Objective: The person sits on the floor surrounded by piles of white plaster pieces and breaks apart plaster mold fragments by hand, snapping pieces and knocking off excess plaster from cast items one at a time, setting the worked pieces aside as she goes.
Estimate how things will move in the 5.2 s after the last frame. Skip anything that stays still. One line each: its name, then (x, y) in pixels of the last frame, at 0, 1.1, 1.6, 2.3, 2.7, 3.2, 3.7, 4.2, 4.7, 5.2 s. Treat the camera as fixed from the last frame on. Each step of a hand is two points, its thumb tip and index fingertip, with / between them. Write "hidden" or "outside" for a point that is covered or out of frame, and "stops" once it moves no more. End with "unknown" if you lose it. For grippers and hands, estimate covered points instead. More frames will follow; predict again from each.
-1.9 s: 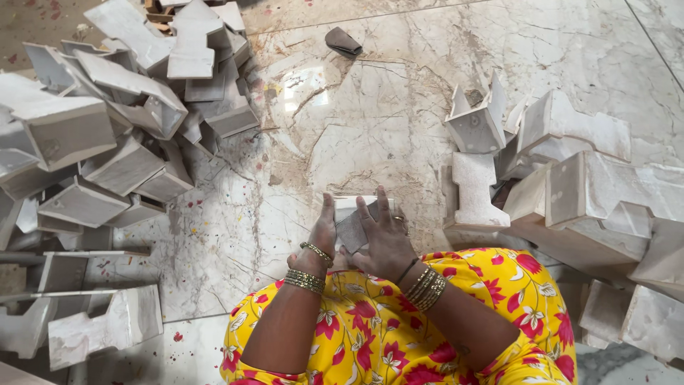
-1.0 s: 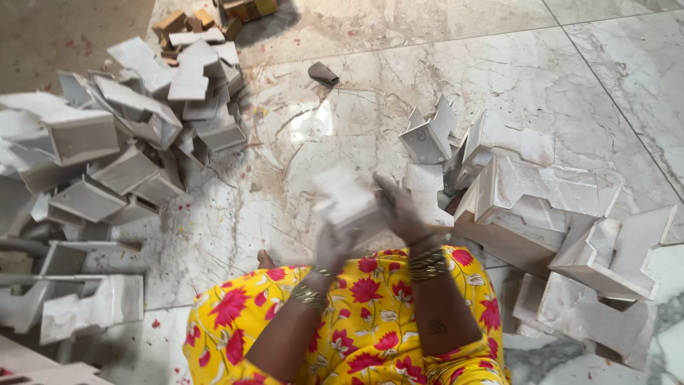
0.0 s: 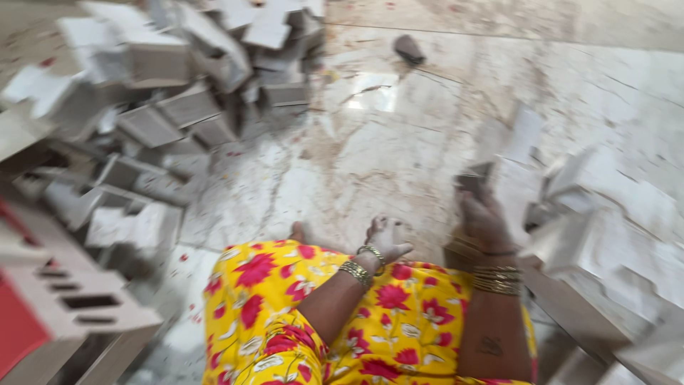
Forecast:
white notched box-shaped piece: (134, 231) (142, 237) (335, 209) (347, 231) (356, 222) (354, 218) (336, 209) (336, 213) (345, 204) (339, 207)
folded gray sandpaper: (473, 182) (468, 191) (397, 210) hidden hidden hidden (384, 185) (337, 187) (353, 184) (364, 203)
left hand: (410, 249)/(400, 223) (134, 218)/(133, 222) (319, 220)/(318, 206) (327, 192)/(324, 212) (316, 190)/(319, 215) (312, 188)/(322, 209) (282, 175)/(305, 197) (307, 174)/(294, 170) (340, 200)/(323, 179) (307, 173)/(314, 167)
right hand: (464, 193)/(462, 177) (454, 201)/(472, 179) (388, 222)/(396, 196) (361, 202)/(365, 189) (321, 238)/(329, 205) (309, 241)/(317, 205) (377, 183)/(385, 165) (344, 200)/(342, 174) (352, 208)/(344, 181) (377, 216)/(355, 207)

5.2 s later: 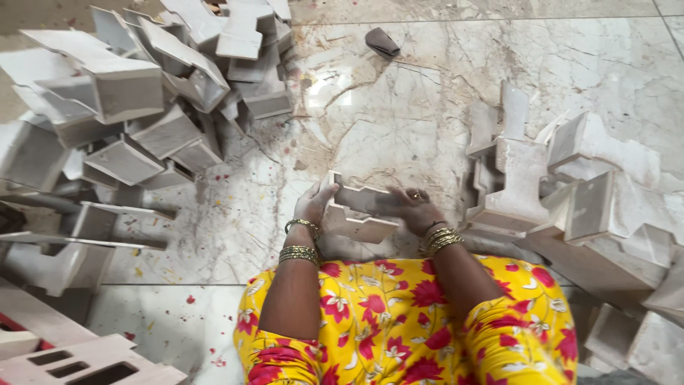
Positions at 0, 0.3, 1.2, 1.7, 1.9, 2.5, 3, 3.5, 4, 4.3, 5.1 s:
white notched box-shaped piece: (360, 210) (356, 210) (349, 207) (355, 203) (355, 199) (357, 201) (358, 210) (371, 198) stops
folded gray sandpaper: (389, 202) (392, 198) (381, 194) (399, 202) (367, 215) (385, 204) (380, 214) (384, 214) (384, 220) (380, 221) (374, 222)
left hand: (336, 183)/(336, 175) (338, 181)/(338, 180) (341, 185)/(318, 174) (349, 188)/(326, 171) (355, 192)/(329, 172) (349, 192)/(322, 178) (358, 201)/(336, 176) (370, 222)/(356, 183) (368, 226)/(359, 186) (364, 228)/(357, 187) (362, 228)/(358, 188)
right hand: (405, 213)/(381, 208) (405, 215)/(382, 212) (388, 216)/(375, 199) (402, 219)/(397, 195) (374, 238)/(370, 208) (398, 231)/(384, 203) (392, 245)/(377, 221) (391, 248)/(370, 216) (390, 246)/(381, 224) (373, 239)/(364, 226) (362, 225)/(355, 211)

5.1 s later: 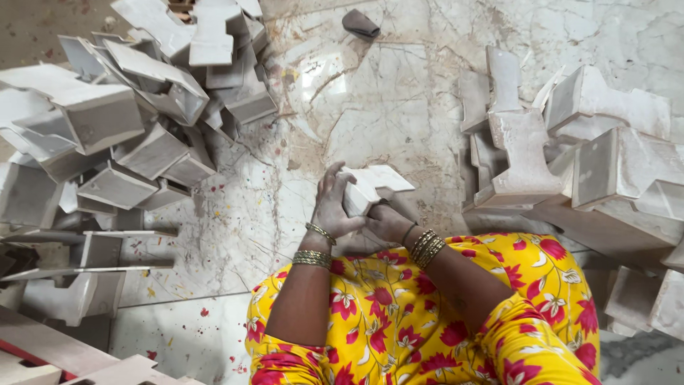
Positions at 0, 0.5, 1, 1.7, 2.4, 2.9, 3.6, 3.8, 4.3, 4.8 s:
white notched box-shaped piece: (371, 189) (372, 187) (354, 200) (351, 194) (366, 193) (364, 194) (368, 201) (378, 199) (365, 194) (357, 206)
folded gray sandpaper: (376, 210) (390, 201) hidden hidden (389, 186) (398, 184) (364, 198) (353, 203) (365, 199) (376, 194)
left hand: (362, 219)/(353, 179) (366, 221)/(357, 182) (344, 191)/(334, 171) (328, 177)/(318, 173) (376, 225)/(325, 176) (375, 230)/(324, 169) (368, 235)/(329, 171) (368, 232)/(334, 171) (367, 210)/(322, 166) (370, 199)/(329, 185)
right hand: (364, 215)/(356, 202) (372, 209)/(372, 203) (373, 216)/(372, 202) (379, 239)/(372, 219) (394, 206)/(390, 174) (392, 191)/(397, 175) (383, 208)/(383, 181) (372, 219)/(369, 197) (384, 211)/(377, 186) (375, 216)/(382, 182)

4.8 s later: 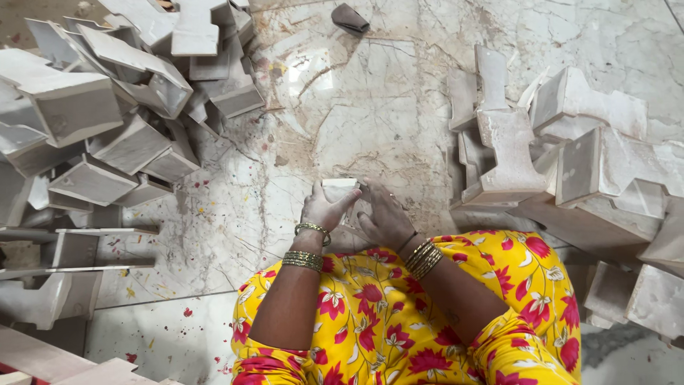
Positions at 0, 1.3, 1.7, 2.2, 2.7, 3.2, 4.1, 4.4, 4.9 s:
folded gray sandpaper: (364, 191) (401, 184) hidden hidden hidden (401, 195) (359, 200) (345, 201) hidden
left hand: (358, 197)/(317, 181) (372, 202)/(325, 171) (349, 188)/(306, 181) (351, 190)/(312, 178) (348, 184)/(309, 178) (350, 188)/(307, 168) (338, 182)/(289, 166) (337, 181)/(287, 167) (347, 199)/(309, 160)
right hand: (363, 213)/(370, 180) (389, 199)/(405, 170) (393, 206)/(394, 182) (398, 205)/(392, 182) (403, 197)/(407, 193) (405, 202)/(405, 173) (350, 232)/(340, 201) (367, 225)/(352, 198) (343, 235)/(332, 215)

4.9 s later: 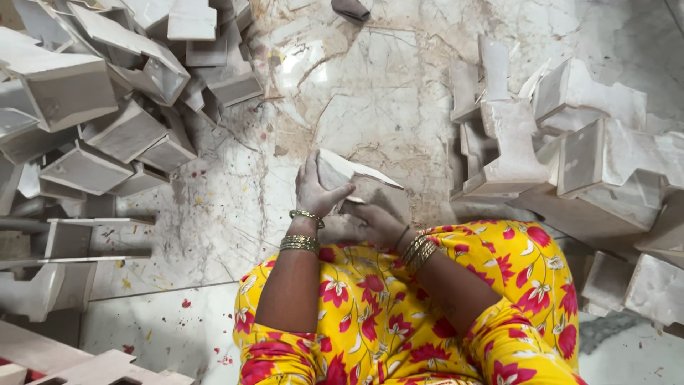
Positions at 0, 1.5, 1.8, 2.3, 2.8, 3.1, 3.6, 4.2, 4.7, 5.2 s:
white notched box-shaped piece: (358, 186) (348, 183) (355, 178) (375, 185) (371, 190) (357, 189) (365, 197) (366, 196) (362, 196) (387, 206)
folded gray sandpaper: hidden hidden (385, 160) (408, 163) (429, 166) (364, 163) (383, 177) (384, 193) (374, 187) (400, 236)
left hand: (351, 188)/(312, 148) (331, 165)/(292, 167) (329, 153)/(333, 162) (371, 175)/(371, 162) (343, 163)/(348, 172) (340, 157)/(345, 173) (340, 157)/(342, 157) (340, 159)/(348, 166) (334, 158)/(341, 164) (359, 175)/(368, 186)
right hand: (347, 224)/(336, 204) (365, 207)/(352, 186) (383, 180)/(386, 154) (379, 165)/(393, 139) (428, 173)/(437, 149) (366, 195)/(362, 167) (388, 208)/(384, 178) (401, 225)/(385, 199) (386, 218)/(373, 190) (415, 276)/(399, 242)

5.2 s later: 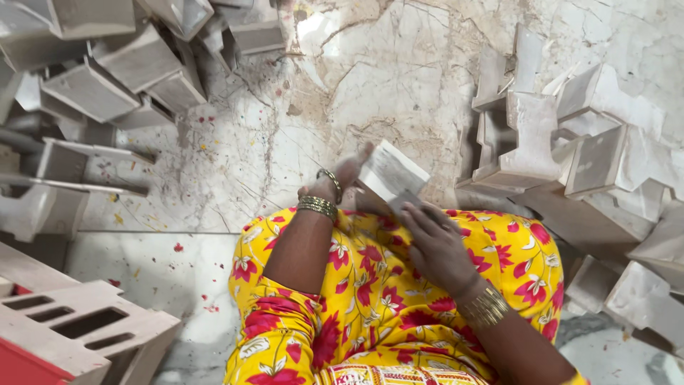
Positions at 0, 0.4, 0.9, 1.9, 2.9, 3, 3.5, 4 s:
white notched box-shaped piece: (391, 180) (400, 182) (384, 146) (397, 148) (389, 159) (393, 154) (413, 157) (391, 152)
folded gray sandpaper: (405, 205) (370, 182) (437, 183) hidden hidden (451, 145) (460, 146) (447, 143)
left hand: (370, 144)/(376, 159) (374, 156)/(381, 167) (366, 144)/(370, 134) (385, 156)/(396, 153) (376, 164)/(384, 159) (372, 164)/(383, 156) (367, 160)/(382, 162) (344, 156)/(359, 147)
right hand: (413, 245)/(404, 211) (373, 220)/(365, 194) (433, 220)/(431, 186) (414, 188)/(422, 154) (417, 162)/(427, 139) (427, 157)/(446, 132) (481, 140)/(475, 131) (441, 152)/(441, 142)

